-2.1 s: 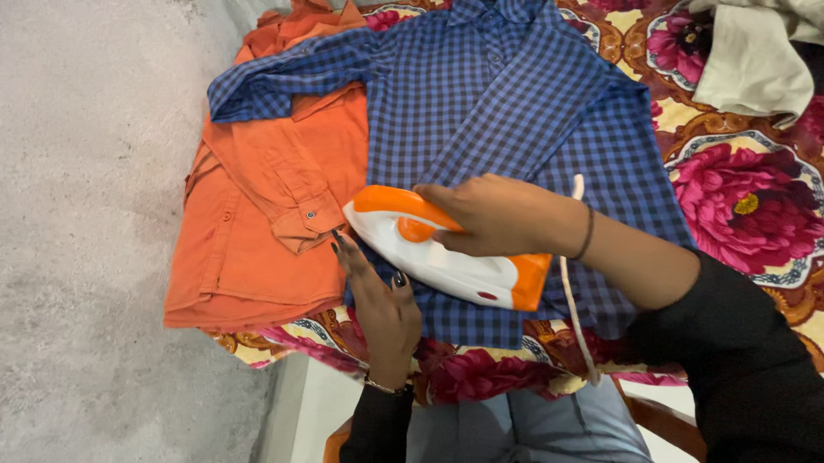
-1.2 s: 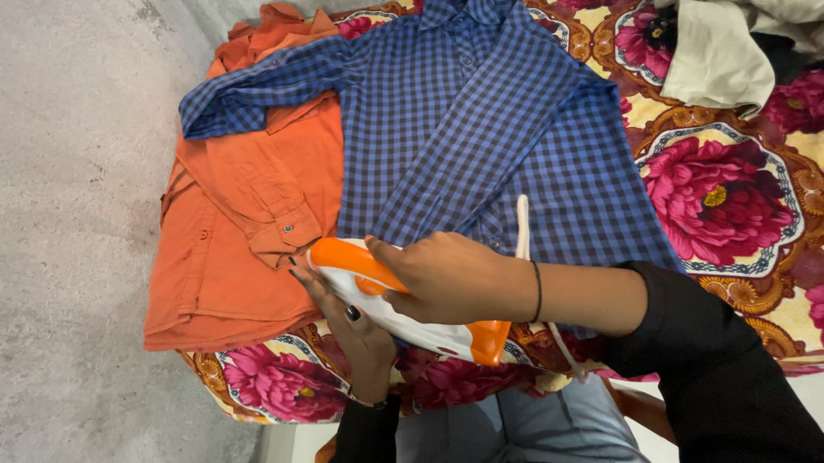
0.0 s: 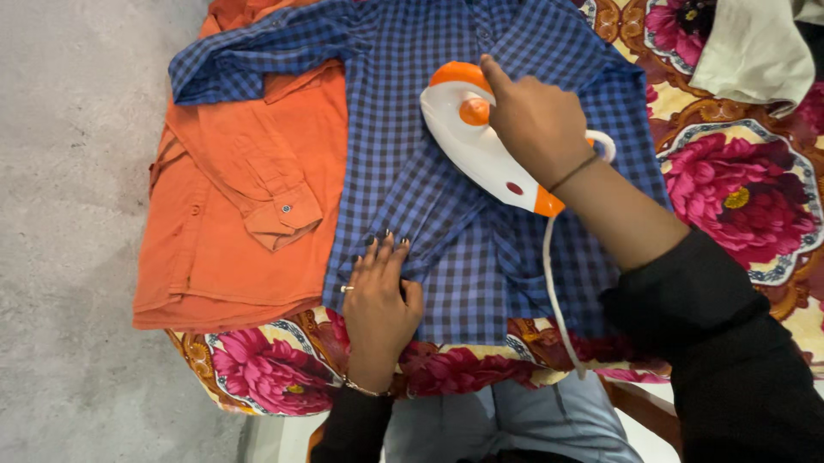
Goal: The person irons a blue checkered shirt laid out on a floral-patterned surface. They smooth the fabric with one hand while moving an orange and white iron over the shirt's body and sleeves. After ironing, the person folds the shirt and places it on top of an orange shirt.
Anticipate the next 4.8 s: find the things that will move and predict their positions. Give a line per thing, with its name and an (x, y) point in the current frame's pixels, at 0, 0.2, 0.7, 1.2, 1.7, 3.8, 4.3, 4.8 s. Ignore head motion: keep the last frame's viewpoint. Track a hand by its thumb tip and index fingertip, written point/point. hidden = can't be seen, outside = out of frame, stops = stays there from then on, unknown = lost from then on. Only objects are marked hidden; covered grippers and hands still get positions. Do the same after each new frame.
orange and white iron: (489, 141) (488, 146) (536, 96) (551, 75) (553, 45) (631, 31) (585, 62) (566, 29)
left hand: (402, 281)/(401, 244) (403, 278)/(400, 242) (423, 238)/(400, 233) (520, 128)/(490, 89) (516, 138)/(489, 101) (520, 147)/(488, 103) (521, 147)/(483, 101) (518, 143)/(481, 100)
right hand: (494, 108)/(487, 57) (501, 115)/(483, 66) (558, 55)/(547, 14) (573, 31)/outside outside outside (597, 30)/(611, 17) outside

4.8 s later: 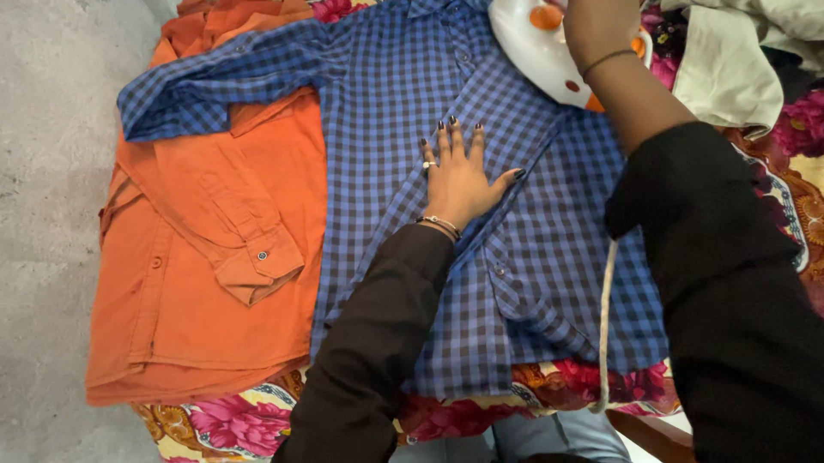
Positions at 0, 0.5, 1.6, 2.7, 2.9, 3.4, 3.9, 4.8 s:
orange and white iron: (556, 49) (594, 41) (522, 160) (514, 213) (503, 220) (495, 216) (495, 211) (446, 242)
left hand: (516, 172)/(475, 126) (513, 162)/(469, 115) (485, 125)/(432, 80) (483, 122)/(473, 110) (476, 125)/(470, 126) (468, 123)/(467, 133) (529, 171)/(456, 116) (444, 216)/(384, 166)
right hand: (568, 1)/(582, 9) (616, 29)/(619, 23) (536, 123)/(540, 108) (489, 185)/(515, 143) (473, 183)/(508, 153) (538, 139)/(543, 134) (526, 165)/(536, 142) (525, 159)/(532, 140)

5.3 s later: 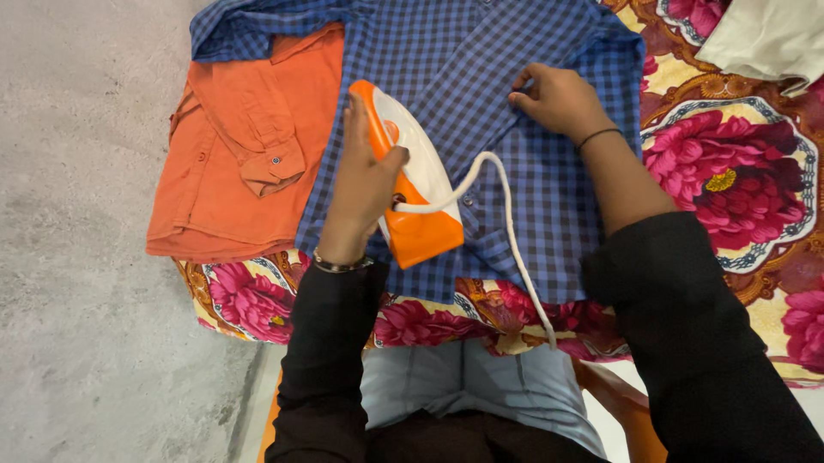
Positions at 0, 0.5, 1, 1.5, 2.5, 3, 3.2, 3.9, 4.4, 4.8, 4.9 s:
orange and white iron: (406, 177) (327, 243) (287, 171) (399, 63) (379, 65) (372, 65) (383, 61) (412, 119) (393, 110) (386, 111) (377, 111)
left hand: (401, 151)/(352, 90) (323, 241)/(291, 160) (272, 194)/(261, 82) (404, 34)/outside (383, 30)/outside (377, 30)/outside (389, 20)/outside (409, 87)/(407, 33) (399, 78)/(391, 29) (378, 85)/(389, 35) (372, 85)/(383, 35)

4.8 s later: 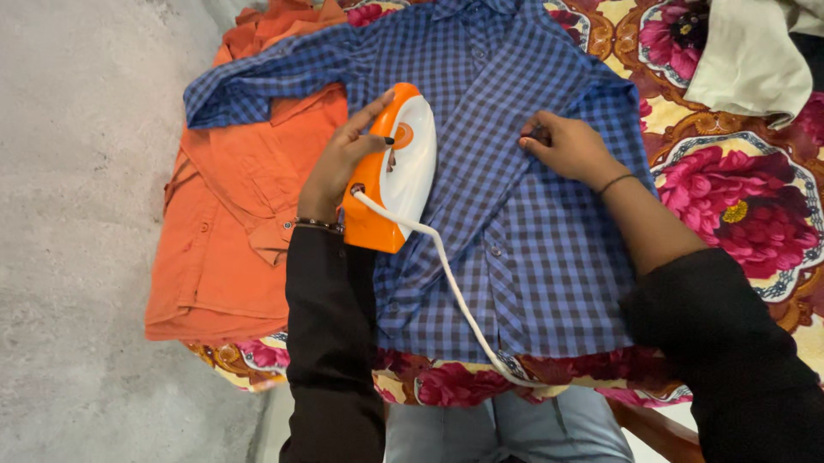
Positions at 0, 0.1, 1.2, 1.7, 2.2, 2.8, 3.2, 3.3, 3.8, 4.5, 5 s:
orange and white iron: (393, 167) (383, 168) (364, 181) (355, 180) (437, 169) (412, 166) (384, 170) (384, 167) (385, 146) (483, 170) (484, 157)
left hand: (384, 144)/(391, 97) (378, 145)/(385, 97) (362, 157)/(359, 110) (349, 151)/(348, 102) (443, 147)/(439, 96) (414, 137)/(404, 96) (380, 142)/(367, 100) (381, 137)/(367, 95) (385, 123)/(356, 76) (480, 155)/(468, 105) (442, 158)/(436, 126)
right hand: (523, 144)/(530, 135) (523, 143)/(530, 134) (525, 145)/(532, 136) (525, 146)/(532, 136) (522, 147)/(530, 137) (522, 147)/(529, 138) (521, 148)/(528, 137) (521, 148)/(529, 138) (519, 137)/(530, 130) (497, 123)/(497, 122) (491, 131)/(492, 94)

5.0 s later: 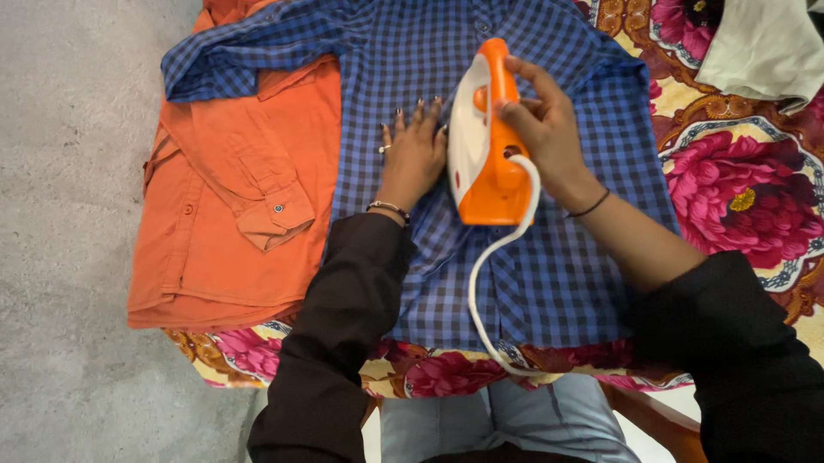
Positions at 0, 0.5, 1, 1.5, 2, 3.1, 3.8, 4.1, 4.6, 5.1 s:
orange and white iron: (489, 135) (505, 124) (540, 111) (560, 109) (577, 106) (608, 92) (619, 83) (626, 85) (566, 96) (557, 70)
left hand: (442, 133)/(436, 98) (448, 141)/(443, 110) (451, 142)/(445, 110) (451, 140)/(446, 109) (450, 140)/(445, 109) (448, 139)/(444, 107) (452, 139)/(445, 108) (508, 103)/(490, 67) (506, 116)/(489, 72) (517, 118)/(494, 81)
right hand: (499, 107)/(502, 64) (511, 101)/(517, 57) (551, 87)/(565, 40) (561, 90)/(586, 41) (577, 80)/(606, 33) (618, 58)/(652, 32) (631, 51)/(671, 16) (634, 66)/outside (581, 77)/(578, 21) (573, 56)/outside

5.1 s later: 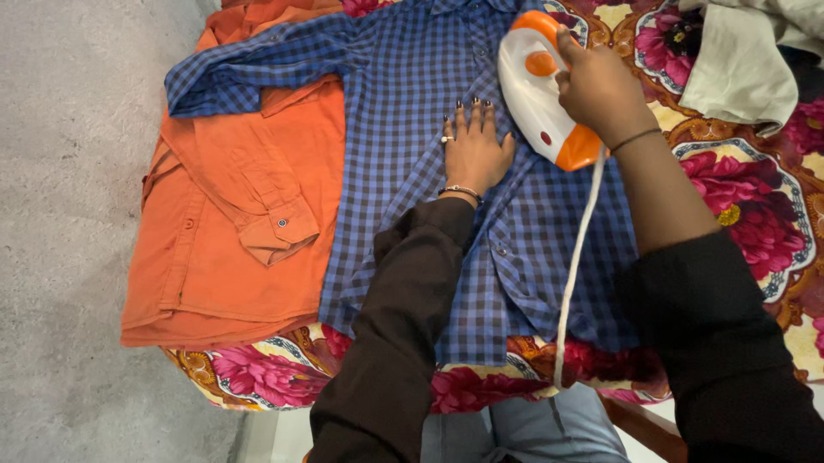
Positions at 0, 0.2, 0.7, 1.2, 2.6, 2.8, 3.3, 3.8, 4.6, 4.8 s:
orange and white iron: (547, 93) (554, 86) (560, 60) (565, 52) (623, 74) (635, 84) (716, 79) (724, 83) (636, 80) (636, 80)
left hand: (510, 137)/(487, 104) (510, 138)/(486, 104) (508, 136)/(484, 103) (505, 136)/(481, 102) (505, 138)/(482, 104) (505, 139)/(484, 106) (507, 139)/(486, 105) (506, 141)/(487, 107) (485, 111)/(467, 87) (385, 75)/(379, 66)
right hand: (561, 79)/(561, 29) (571, 73)/(574, 24) (575, 50)/(576, 1) (580, 39)/outside (649, 65)/(692, 24) (660, 84)/(704, 49) (700, 107)/(788, 87) (684, 121)/(768, 90) (506, 134)/(518, 93) (416, 126)/(423, 94)

